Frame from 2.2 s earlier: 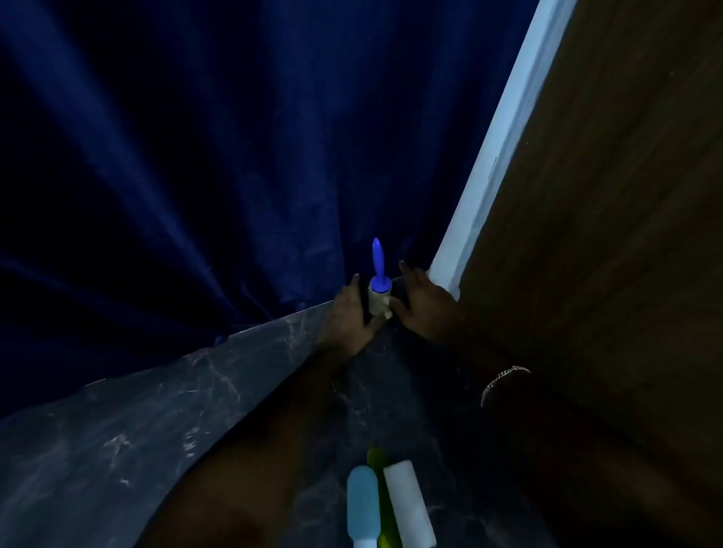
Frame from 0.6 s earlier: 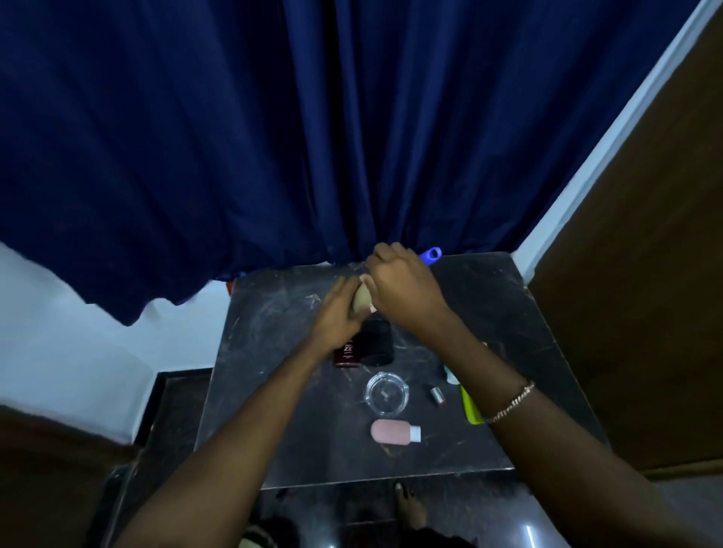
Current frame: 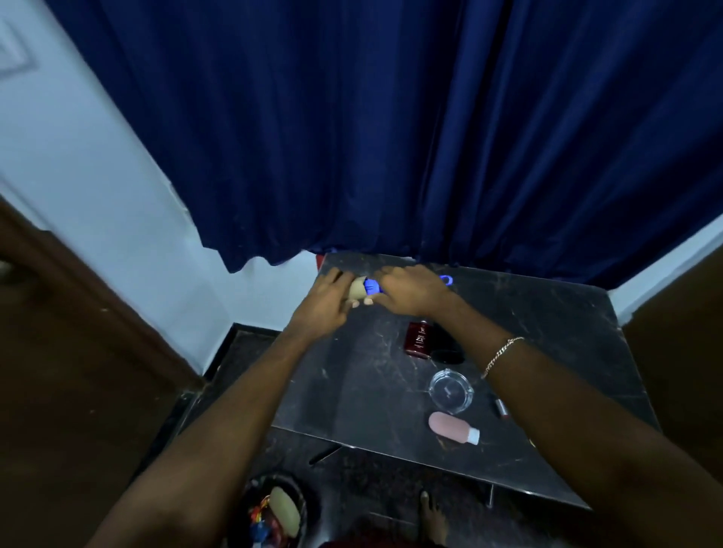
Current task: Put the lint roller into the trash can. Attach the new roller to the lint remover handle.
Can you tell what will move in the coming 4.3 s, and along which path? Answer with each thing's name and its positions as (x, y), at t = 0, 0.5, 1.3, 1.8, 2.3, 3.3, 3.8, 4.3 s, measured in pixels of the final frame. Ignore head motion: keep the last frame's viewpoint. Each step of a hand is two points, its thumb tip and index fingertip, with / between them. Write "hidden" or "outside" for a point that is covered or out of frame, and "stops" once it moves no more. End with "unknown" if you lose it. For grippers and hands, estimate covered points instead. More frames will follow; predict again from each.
blue lint roller handle: (384, 287) (348, 297) (206, 434) (240, 477) (258, 494) (216, 490) (247, 439) (366, 362)
used tan cardboard lint roll: (357, 289) (266, 314) (135, 487) (210, 518) (240, 531) (257, 540) stops
left hand: (351, 303)/(354, 278) (270, 329)/(264, 306) (148, 492)/(138, 481) (215, 516)/(207, 516) (242, 527)/(232, 525) (199, 532)/(179, 507) (216, 462)/(194, 423) (329, 375)/(314, 331)
right hand: (370, 296)/(381, 285) (343, 306)/(356, 305) (202, 441)/(213, 445) (241, 487)/(249, 489) (259, 504)/(266, 501) (221, 502)/(223, 505) (246, 455)/(255, 453) (361, 375)/(368, 376)

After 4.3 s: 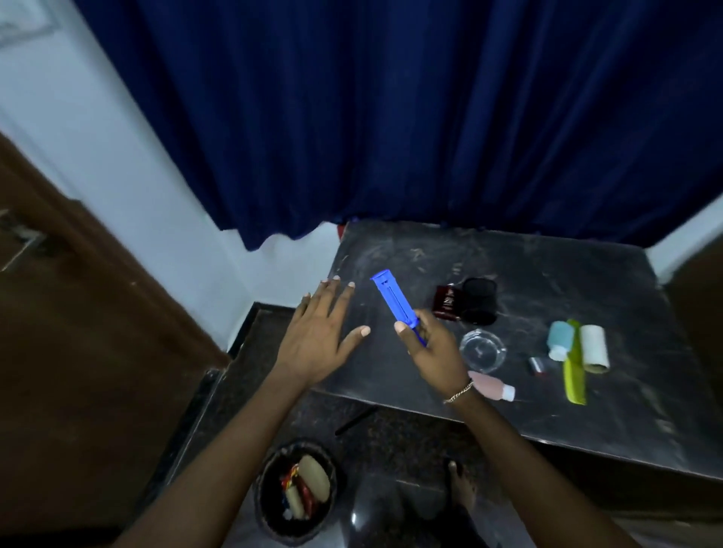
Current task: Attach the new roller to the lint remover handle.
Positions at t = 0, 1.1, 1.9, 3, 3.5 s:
blue lint roller handle: (403, 310) (703, 310) (700, 333) (665, 290) (639, 274)
white lint roll: (594, 348) (594, 348) (603, 356) (602, 265) (611, 265)
left hand: (366, 324)/(347, 283) (608, 335)/(627, 302) (612, 347)/(623, 352) (599, 277)/(616, 251) (596, 273)/(629, 251)
right hand: (398, 323)/(404, 325) (693, 318)/(693, 325) (690, 337)/(690, 339) (673, 300)/(671, 297) (622, 280)/(634, 240)

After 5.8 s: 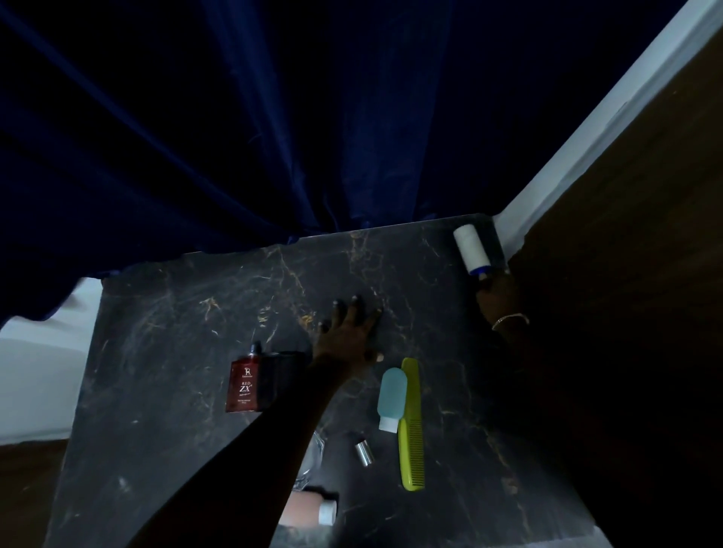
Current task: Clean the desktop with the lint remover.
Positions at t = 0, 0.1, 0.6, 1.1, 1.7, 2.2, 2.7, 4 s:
blue lint roller handle: (481, 272) (466, 276) (425, 291) (483, 265) (405, 295) (482, 248) (416, 278) (423, 269)
white lint roll: (471, 247) (453, 252) (406, 271) (474, 240) (384, 276) (468, 227) (398, 257) (413, 245)
right hand: (483, 290)/(486, 283) (471, 293)/(475, 288) (429, 304)/(430, 306) (485, 276)/(493, 273) (409, 304)/(411, 306) (482, 266)/(489, 255) (421, 289)/(424, 291) (426, 280)/(434, 281)

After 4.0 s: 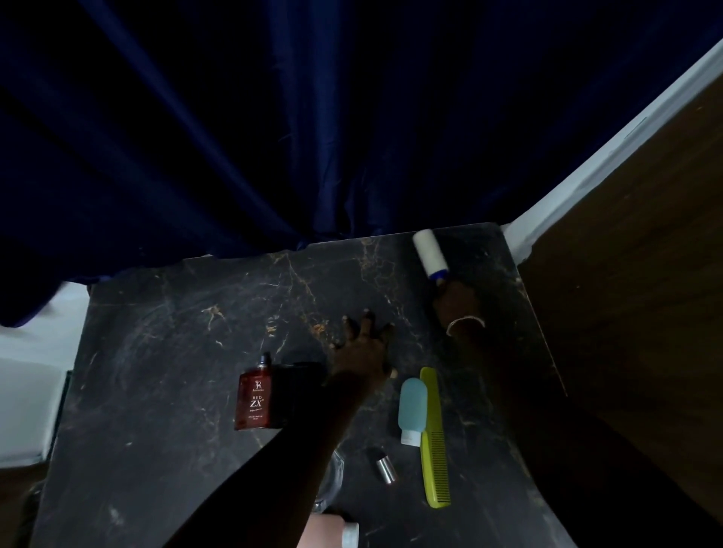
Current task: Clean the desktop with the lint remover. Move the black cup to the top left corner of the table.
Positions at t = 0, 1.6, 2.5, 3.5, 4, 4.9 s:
blue lint roller handle: (439, 277) (464, 281) (474, 242) (492, 212) stops
white lint roll: (429, 252) (455, 255) (435, 256) (467, 242) stops
left hand: (393, 374)/(391, 323) (393, 376)/(389, 324) (449, 272)/(437, 247) (482, 256)/(466, 231) (464, 258)/(432, 221) (332, 406)/(309, 336)
right hand: (443, 287)/(449, 289) (465, 292)/(469, 295) (480, 243)/(480, 232) (492, 216)/(491, 204) (496, 237)/(515, 185) (379, 360)/(428, 282)

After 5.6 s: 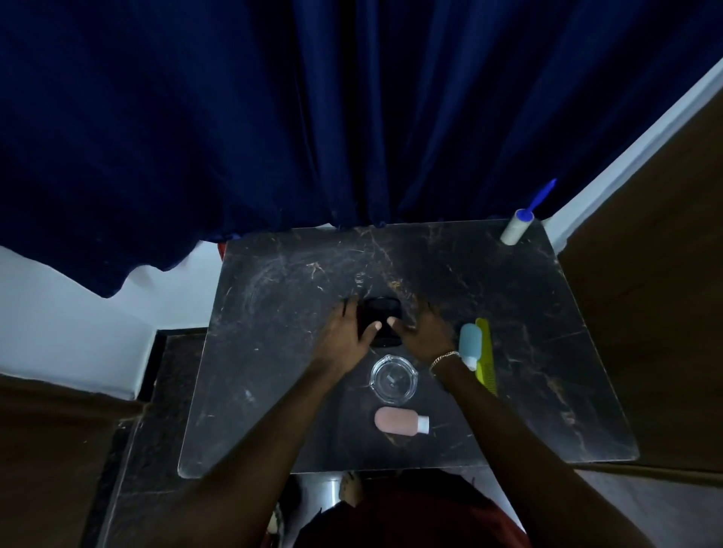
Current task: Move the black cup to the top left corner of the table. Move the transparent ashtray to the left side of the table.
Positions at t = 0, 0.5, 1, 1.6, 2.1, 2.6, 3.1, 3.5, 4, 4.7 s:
black cup: (381, 320) (389, 319) (380, 299) (289, 272) (246, 254) stops
left hand: (377, 322)/(356, 297) (385, 318)/(372, 320) (380, 302)/(368, 299) (287, 295)/(269, 270) (245, 269)/(227, 243) (244, 268)/(223, 242) (248, 269)/(225, 248) (243, 272)/(219, 252) (253, 303)/(232, 284) (369, 368)/(355, 330)
right hand: (391, 320)/(411, 294) (393, 316)/(398, 321) (387, 303)/(390, 292) (295, 294)/(299, 261) (256, 270)/(254, 243) (250, 262)/(253, 233) (248, 262)/(256, 242) (254, 272)/(264, 252) (276, 296)/(292, 260) (388, 366)/(402, 328)

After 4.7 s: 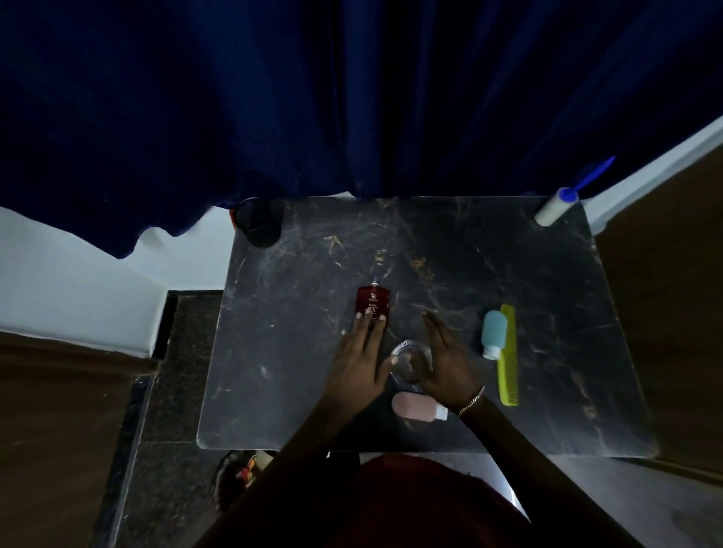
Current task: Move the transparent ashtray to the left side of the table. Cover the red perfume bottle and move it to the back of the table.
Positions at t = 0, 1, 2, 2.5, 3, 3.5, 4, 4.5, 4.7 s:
clear glass ashtray: (410, 363) (411, 364) (336, 326) (278, 297) (257, 276) stops
silver perfume cap: (435, 380) (435, 380) (435, 380) (435, 380) (435, 380) (435, 380) (351, 370) (274, 361) (275, 368)
left hand: (391, 356)/(377, 316) (393, 367)/(390, 368) (313, 333)/(313, 331) (257, 312)/(259, 307) (240, 290)/(241, 288) (241, 290)/(240, 286) (243, 317)/(243, 323) (269, 353)/(257, 349) (266, 379)/(261, 361)
right hand: (411, 355)/(428, 317) (436, 360)/(432, 358) (352, 322)/(350, 316) (293, 292)/(290, 289) (270, 271)/(269, 273) (272, 273)/(276, 258) (309, 283)/(316, 266) (359, 305)/(364, 293) (379, 306)/(385, 299)

